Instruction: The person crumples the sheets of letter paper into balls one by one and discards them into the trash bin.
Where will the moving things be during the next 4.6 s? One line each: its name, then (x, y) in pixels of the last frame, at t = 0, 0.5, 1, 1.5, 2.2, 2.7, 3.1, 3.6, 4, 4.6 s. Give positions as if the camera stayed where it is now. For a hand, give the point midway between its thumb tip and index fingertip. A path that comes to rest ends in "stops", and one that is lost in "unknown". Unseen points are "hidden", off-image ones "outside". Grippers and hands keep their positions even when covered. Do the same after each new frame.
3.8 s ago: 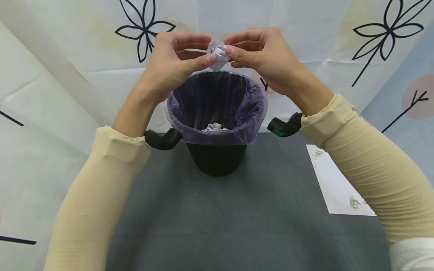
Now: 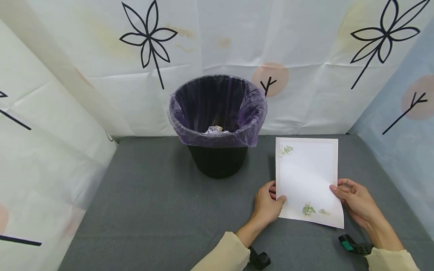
white letter paper with green floral print: (309, 181) (304, 171) (283, 163) (247, 158) (244, 156) (240, 160) (239, 162) (236, 167) (239, 170) (239, 183)
left hand: (281, 191) (270, 180) (244, 174) (212, 169) (209, 171) (211, 171) (213, 172) (222, 159) (230, 159) (234, 162)
right hand: (331, 187) (325, 187) (306, 175) (278, 163) (283, 142) (267, 156) (263, 161) (257, 168) (257, 172) (263, 153)

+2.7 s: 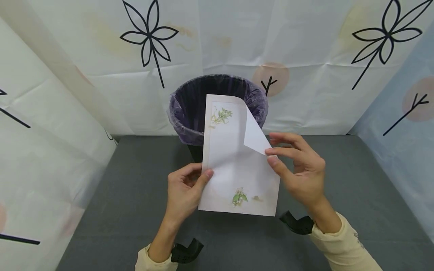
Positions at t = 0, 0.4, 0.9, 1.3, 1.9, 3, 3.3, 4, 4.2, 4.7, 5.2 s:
white letter paper with green floral print: (240, 160) (239, 162) (236, 166) (239, 170) (239, 183) (248, 199) (249, 201) (251, 200) (250, 198) (243, 198) (243, 194)
left hand: (211, 171) (213, 172) (223, 158) (230, 159) (234, 162) (235, 160) (234, 160) (231, 158) (234, 158) (242, 161) (241, 162)
right hand: (268, 156) (263, 162) (257, 168) (258, 172) (264, 153) (266, 158) (265, 161) (261, 161) (262, 160) (256, 169) (256, 167)

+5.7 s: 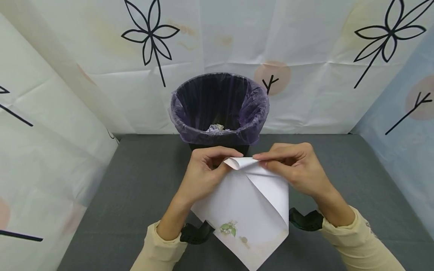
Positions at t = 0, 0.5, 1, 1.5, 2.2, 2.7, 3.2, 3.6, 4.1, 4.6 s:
white letter paper with green floral print: (247, 207) (244, 199) (244, 193) (249, 196) (257, 197) (254, 182) (251, 186) (248, 184) (246, 192) (242, 195)
left hand: (237, 159) (242, 161) (244, 163) (245, 156) (243, 158) (243, 162) (245, 167) (243, 164) (243, 172) (239, 175)
right hand: (260, 162) (259, 159) (253, 162) (261, 153) (264, 150) (265, 157) (262, 155) (259, 159) (255, 169) (255, 179)

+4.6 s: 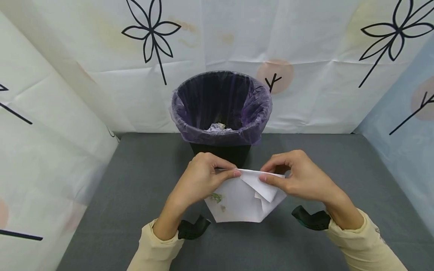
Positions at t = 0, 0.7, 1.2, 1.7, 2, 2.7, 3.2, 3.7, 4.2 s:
white letter paper with green floral print: (244, 196) (249, 200) (246, 186) (249, 185) (251, 185) (250, 187) (248, 195) (250, 191) (249, 189)
left hand: (241, 176) (240, 174) (219, 160) (230, 172) (235, 173) (236, 170) (238, 176) (226, 154) (234, 167)
right hand: (257, 179) (251, 178) (262, 161) (261, 161) (259, 162) (260, 167) (252, 183) (254, 166) (256, 161)

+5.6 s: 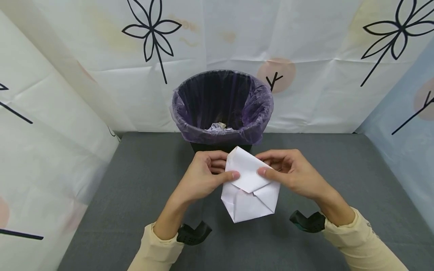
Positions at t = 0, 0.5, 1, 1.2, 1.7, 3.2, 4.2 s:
white letter paper with green floral print: (249, 187) (251, 185) (252, 181) (251, 180) (255, 175) (252, 171) (253, 165)
left hand: (238, 170) (238, 160) (240, 161) (241, 166) (245, 163) (245, 162) (247, 167)
right hand: (257, 168) (261, 163) (264, 161) (264, 161) (257, 158) (264, 171) (268, 158)

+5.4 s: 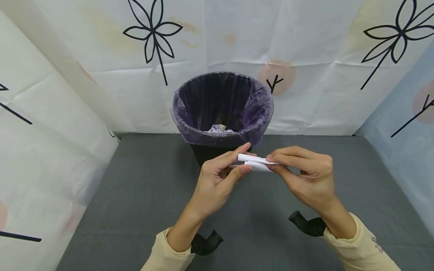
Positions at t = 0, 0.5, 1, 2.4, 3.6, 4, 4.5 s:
left hand: (250, 157) (255, 160) (247, 157) (249, 153) (251, 149) (254, 159) (259, 167)
right hand: (269, 165) (266, 172) (273, 162) (270, 156) (274, 158) (270, 153) (261, 161)

